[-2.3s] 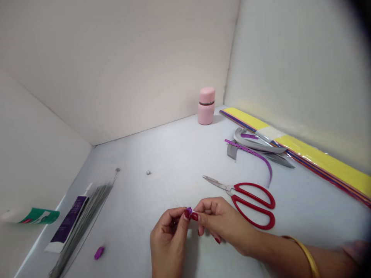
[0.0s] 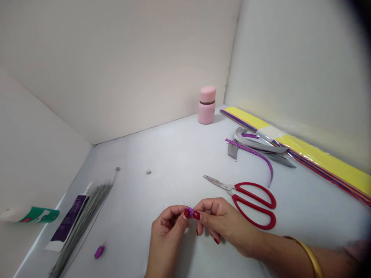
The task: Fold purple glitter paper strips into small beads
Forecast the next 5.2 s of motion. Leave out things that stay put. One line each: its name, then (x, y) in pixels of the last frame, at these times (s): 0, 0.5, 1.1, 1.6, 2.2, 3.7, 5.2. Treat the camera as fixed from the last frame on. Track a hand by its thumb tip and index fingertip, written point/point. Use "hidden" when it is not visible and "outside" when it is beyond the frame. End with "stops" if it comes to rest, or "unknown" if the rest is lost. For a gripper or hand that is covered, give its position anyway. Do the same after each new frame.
left hand: (189, 210)/(189, 214) (188, 218)/(189, 208) (185, 222)/(191, 214) (186, 222)/(192, 214) (188, 218)/(193, 216) (192, 218)/(195, 211) (194, 215)/(195, 227)

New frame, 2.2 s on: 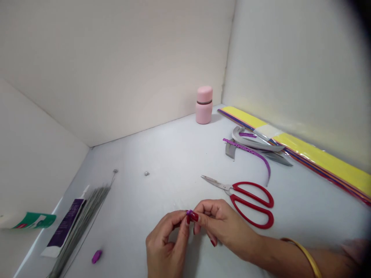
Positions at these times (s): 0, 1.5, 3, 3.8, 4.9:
left hand: (186, 220)/(190, 217) (190, 219)/(193, 213) (191, 216)/(193, 229) (188, 215)/(190, 217) (187, 216)/(189, 216)

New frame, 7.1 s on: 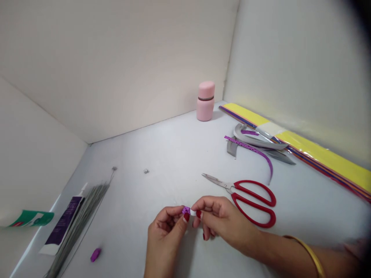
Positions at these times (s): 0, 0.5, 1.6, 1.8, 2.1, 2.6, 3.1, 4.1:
right hand: (197, 218)/(192, 216) (203, 222)/(193, 215) (191, 214)/(195, 220) (193, 210)/(190, 210) (191, 220)/(190, 212) (192, 214)/(193, 213) stops

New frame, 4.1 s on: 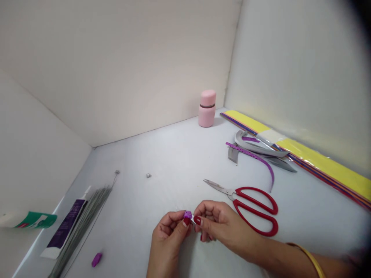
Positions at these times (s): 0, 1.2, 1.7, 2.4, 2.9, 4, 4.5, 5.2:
small folded purple glitter paper bead: (188, 215) (192, 219) (192, 218) (194, 220) stops
left hand: (189, 217)/(188, 217) (198, 225)/(193, 217) (195, 218)/(193, 216) (197, 223)/(193, 215) (197, 224)/(193, 216) (201, 227)/(197, 218) (198, 225)/(193, 216) (199, 228)/(193, 216)
right hand: (193, 221)/(197, 224) (193, 217)/(198, 227) (193, 219)/(196, 220) (195, 218)/(197, 218) (198, 225)/(202, 225) (196, 224)/(198, 216) (197, 226)/(193, 215) (195, 221)/(196, 223)

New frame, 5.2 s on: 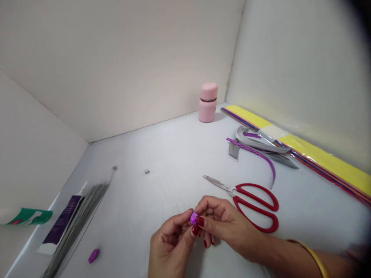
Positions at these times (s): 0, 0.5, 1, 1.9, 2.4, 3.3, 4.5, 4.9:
left hand: (199, 225)/(193, 214) (200, 226)/(197, 219) (195, 224)/(191, 214) (196, 225)/(197, 223) (191, 218)/(194, 216) (194, 227)/(199, 217) (195, 230)/(201, 225) (192, 226)/(193, 220)
right hand: (195, 219)/(196, 221) (197, 220)/(200, 225) (194, 220)/(200, 224) (194, 216)/(199, 228) (195, 217)/(200, 231) (195, 215)/(201, 230) (198, 218)/(206, 242) (198, 219)/(204, 239)

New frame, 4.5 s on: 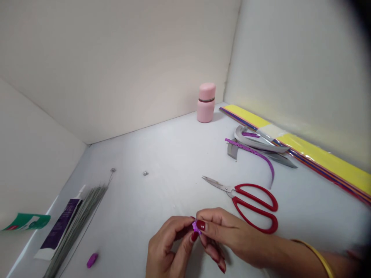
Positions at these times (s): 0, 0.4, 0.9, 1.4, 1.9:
left hand: (193, 233)/(199, 228) (191, 228)/(191, 222) (193, 225)/(189, 219) (194, 227)/(191, 223) (194, 228)/(195, 220)
right hand: (196, 221)/(205, 245) (196, 222)/(203, 242) (198, 230)/(191, 230) (194, 220)/(199, 228) (195, 226)/(191, 229)

